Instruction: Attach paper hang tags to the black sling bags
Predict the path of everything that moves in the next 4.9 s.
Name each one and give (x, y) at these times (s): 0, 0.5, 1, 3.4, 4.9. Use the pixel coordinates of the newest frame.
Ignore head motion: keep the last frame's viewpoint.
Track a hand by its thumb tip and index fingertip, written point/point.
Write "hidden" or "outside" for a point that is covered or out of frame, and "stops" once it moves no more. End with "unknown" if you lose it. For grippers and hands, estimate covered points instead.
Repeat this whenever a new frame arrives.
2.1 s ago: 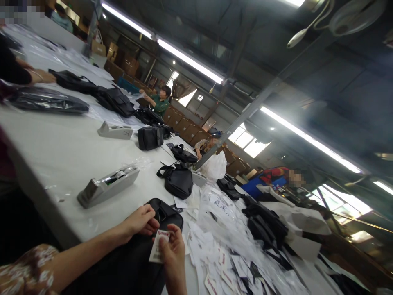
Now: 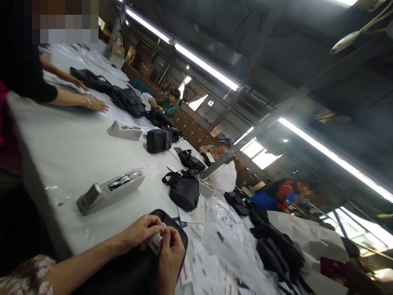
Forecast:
black sling bag: (135, 266) (135, 266) (135, 266) (155, 251) outside
small white barcode tag: (156, 242) (156, 244) (154, 244) hidden (129, 257)
large folded paper hang tag: hidden hidden hidden (219, 224) outside
left hand: (166, 225)/(162, 232) (165, 228)/(161, 234) (163, 229)/(158, 235) (156, 259)/(166, 246) outside
right hand: (167, 227)/(163, 231) (165, 230)/(162, 231) (163, 234)/(162, 231) (229, 232)/(224, 229) outside

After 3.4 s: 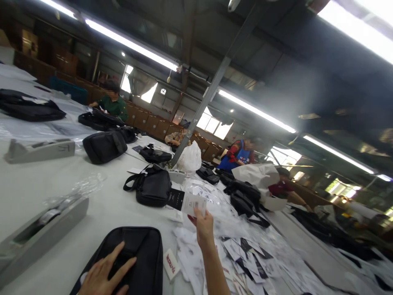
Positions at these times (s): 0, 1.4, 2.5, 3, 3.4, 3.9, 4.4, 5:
left hand: (123, 279)/(133, 259) outside unknown
right hand: (197, 205)/(193, 204) outside unknown

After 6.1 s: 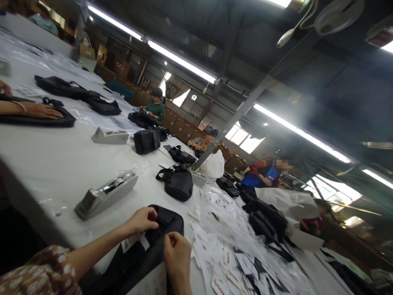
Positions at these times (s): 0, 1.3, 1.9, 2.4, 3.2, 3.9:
black sling bag: (145, 252) (145, 243) (146, 239) (148, 253) stops
large folded paper hang tag: (150, 284) (139, 263) (137, 261) (143, 228) (142, 236) (139, 243)
left hand: (156, 226)/(157, 218) (159, 218)/(162, 217) (154, 213)/(157, 218) (161, 201)/(163, 203) (162, 207)/(161, 202) (159, 213)/(152, 217)
right hand: (169, 235)/(163, 238) (164, 218)/(159, 219) (158, 218)/(154, 220) (161, 209)/(158, 204) (164, 210)/(160, 211) (167, 226)/(168, 226)

